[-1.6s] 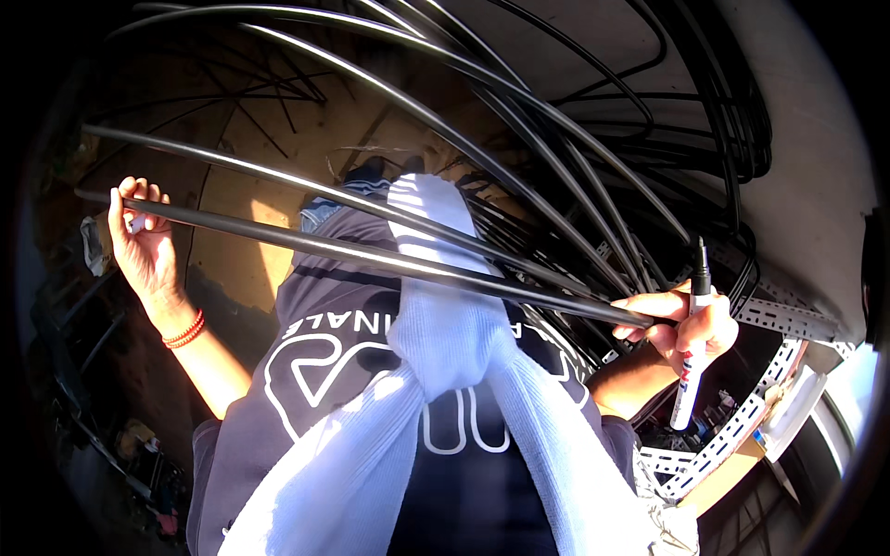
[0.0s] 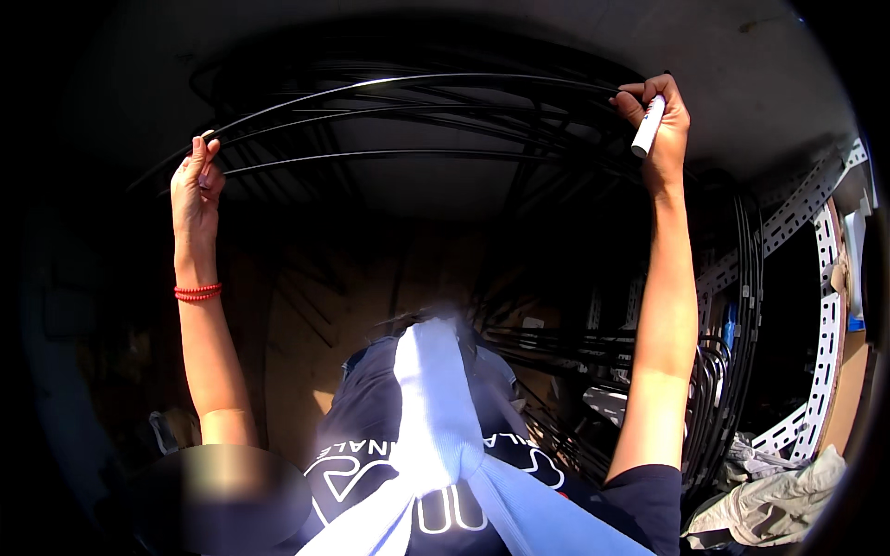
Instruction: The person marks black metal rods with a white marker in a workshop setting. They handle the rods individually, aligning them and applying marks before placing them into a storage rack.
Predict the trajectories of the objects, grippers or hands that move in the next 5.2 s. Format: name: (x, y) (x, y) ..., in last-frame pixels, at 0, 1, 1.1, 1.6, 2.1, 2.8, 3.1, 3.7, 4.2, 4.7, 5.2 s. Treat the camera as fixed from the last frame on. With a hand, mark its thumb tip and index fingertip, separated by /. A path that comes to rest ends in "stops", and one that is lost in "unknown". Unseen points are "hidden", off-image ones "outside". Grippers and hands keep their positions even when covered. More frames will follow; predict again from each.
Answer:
black U-shaped metal rod: (417, 78) hidden hidden hidden outside (289, 52) (283, 45) (276, 15) outside outside outside
white paint marker with black tip: (651, 120) (807, 94) (814, 94) (814, 96) (795, 106) (762, 88) (762, 75) (779, 99) (779, 101) (781, 104) (769, 103)
small white marker cap: (204, 181) (115, 33) hidden hidden hidden (252, 58) (232, 57) hidden hidden (298, 19) (270, 45)
right hand: (616, 89)/(641, 99) (791, 45)/(802, 71) unknown

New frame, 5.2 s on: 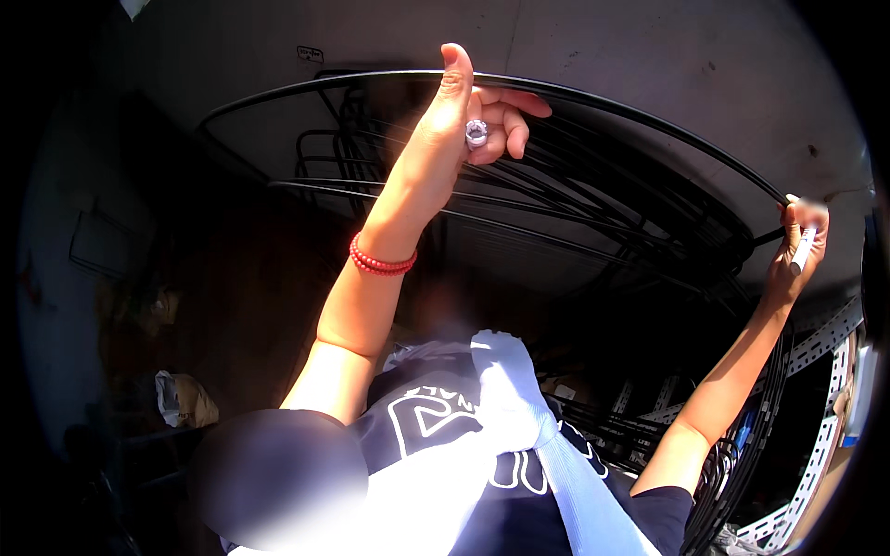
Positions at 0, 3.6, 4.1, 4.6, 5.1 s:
black U-shaped metal rod: (494, 79) (627, 110) (629, 111) (606, 118) (614, 120)
white paint marker with black tip: (805, 245) hidden hidden (741, 335) (646, 218)
small white marker cap: (476, 133) (525, 111) (526, 106) (505, 101) (516, 106)
left hand: (455, 44)/(539, 115) (539, 117)/(549, 96) (541, 117)/(550, 98) (530, 114)/(530, 98) (538, 115)/(542, 100)

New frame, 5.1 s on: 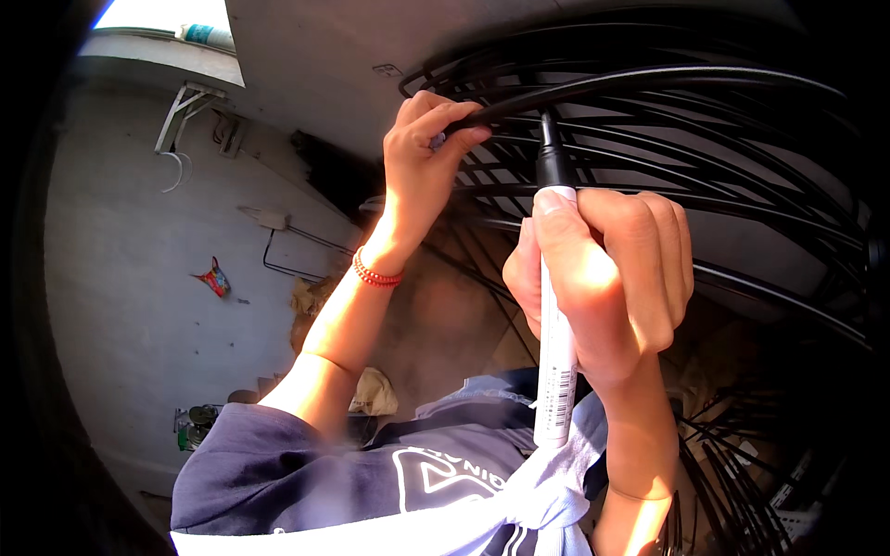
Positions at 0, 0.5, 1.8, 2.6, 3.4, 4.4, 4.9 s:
black U-shaped metal rod: (626, 76) (616, 86) (634, 88) hidden hidden hidden (638, 106)
white paint marker with black tip: (556, 285) (543, 260) (568, 270) (590, 276) (553, 275) (590, 298) (591, 295)
small white marker cap: (435, 140) (434, 144) (439, 148) hidden hidden hidden (441, 160)
right hand: (551, 209)/(555, 199) (549, 192)/(541, 172) (576, 200)/(577, 181) (583, 214)/(599, 193) (557, 207)/(552, 190) (593, 233)/(599, 212) (593, 227)/(613, 214)

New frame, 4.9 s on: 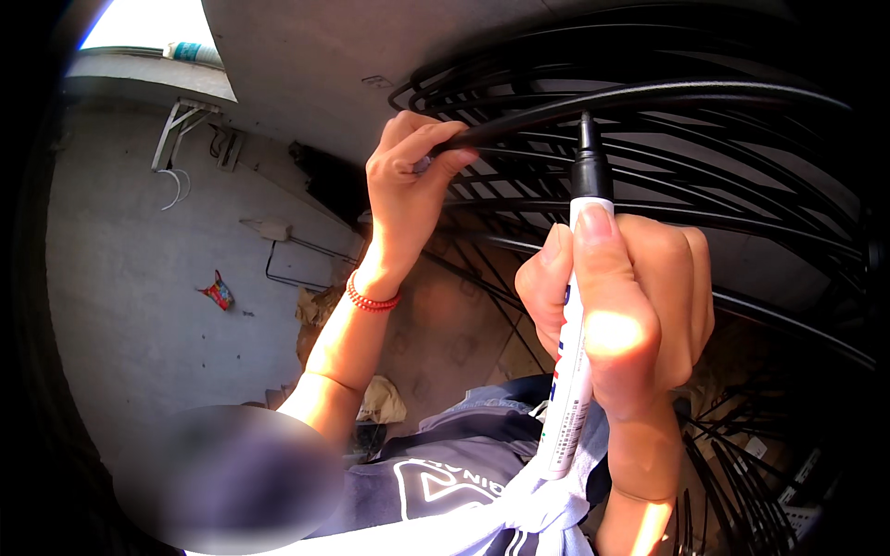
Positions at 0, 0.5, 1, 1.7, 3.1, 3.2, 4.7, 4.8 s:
black U-shaped metal rod: (626, 93) (648, 109) (733, 112) (751, 124) (525, 133) stops
white paint marker with black tip: (578, 303) (498, 423) (533, 476) hidden (715, 512) (707, 520) hidden hidden
small white marker cap: (421, 164) (419, 168) (411, 167) (424, 161) (487, 376) (489, 378) (159, 386) (164, 351)
left hand: (473, 153)/(466, 131) (466, 154)/(461, 131) (463, 151)/(456, 127) (472, 142)/(472, 105) (524, 353)/(509, 341) (518, 357)/(505, 346) (161, 424)/(138, 365) (173, 402)/(155, 325)
right hand: (580, 227)/(598, 212) (500, 371)/(517, 408) (537, 436)/(540, 444) unknown

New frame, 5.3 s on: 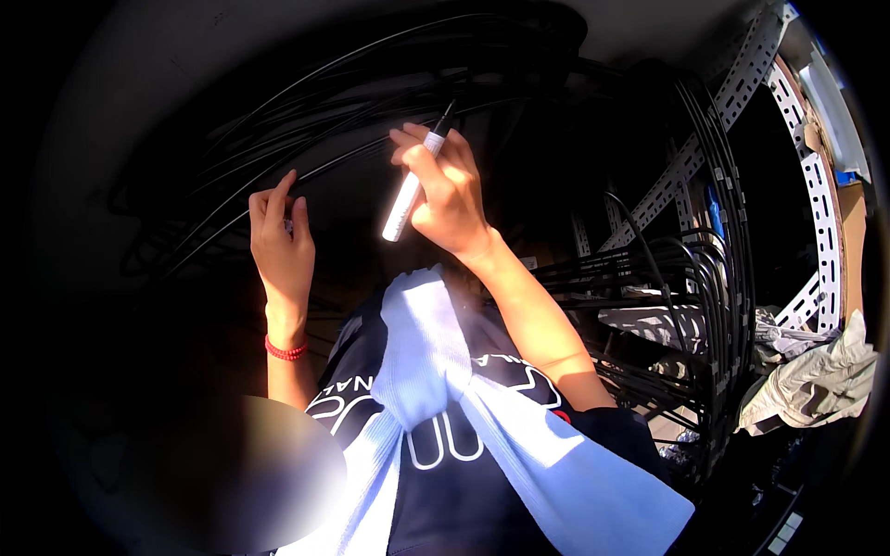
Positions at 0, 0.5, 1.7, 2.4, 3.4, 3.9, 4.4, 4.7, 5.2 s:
white paint marker with black tip: (416, 177) (416, 302) (477, 469) (453, 486) (358, 508) (290, 464) (288, 457) (271, 504) outside
small white marker cap: (288, 225) hidden hidden hidden (367, 525) (344, 506) (329, 526) (322, 536) (312, 550)
left hand: (298, 201)/(295, 175) (424, 294)/(423, 280) (413, 484)/(410, 477) (403, 489)/(399, 480) (367, 518)/(349, 515) (344, 505)/(338, 505) (346, 493)/(347, 494) (344, 524)/(346, 525) (306, 545)/(305, 546)
right hand: (416, 170)/(407, 161) (414, 304)/(403, 294) (464, 468)/(464, 467) (427, 486)/(428, 481) (342, 513)/(345, 507) (283, 471)/(285, 471) (282, 468)/(288, 464) (265, 511)/(270, 508) outside

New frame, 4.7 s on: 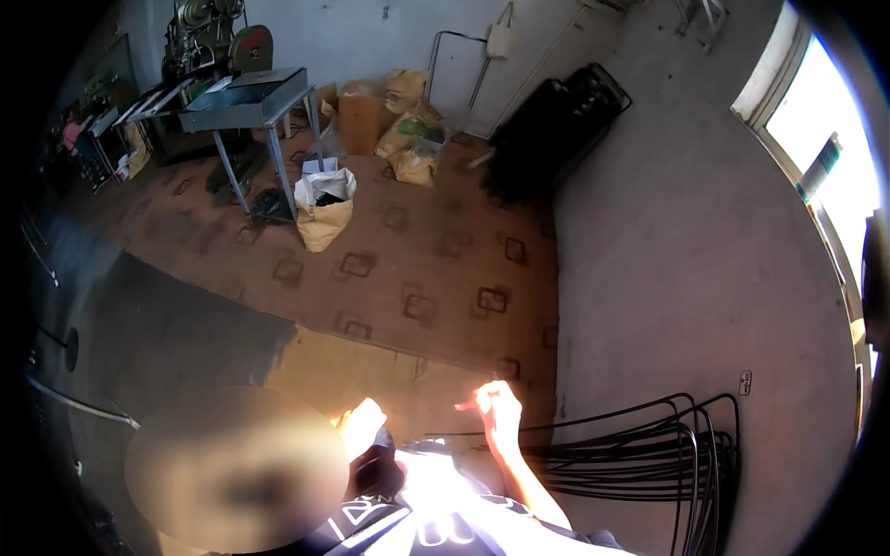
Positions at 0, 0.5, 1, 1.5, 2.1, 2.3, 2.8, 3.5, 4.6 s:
white paint marker with black tip: (494, 413) (369, 253) (377, 185) (340, 168) (224, 275) (191, 360) (204, 496) (158, 498) outside
small white marker cap: (354, 373) (327, 325) (360, 262) (291, 269) (209, 354) (199, 430) (240, 548) (189, 539) hidden
left hand: (376, 431)/(369, 428) (339, 327)/(336, 322) (364, 264)/(356, 259) (298, 268)/(291, 265) (218, 348)/(203, 353) (208, 422)/(194, 427) (235, 542)/(242, 548) (194, 542)/(202, 553) outside
right hand: (483, 393)/(480, 398) (350, 238)/(347, 241) (353, 186)/(355, 192) (330, 160)/(308, 177) (208, 272)/(214, 284) (176, 368)/(186, 373) (199, 513)/(205, 499) (167, 524)/(169, 510) outside

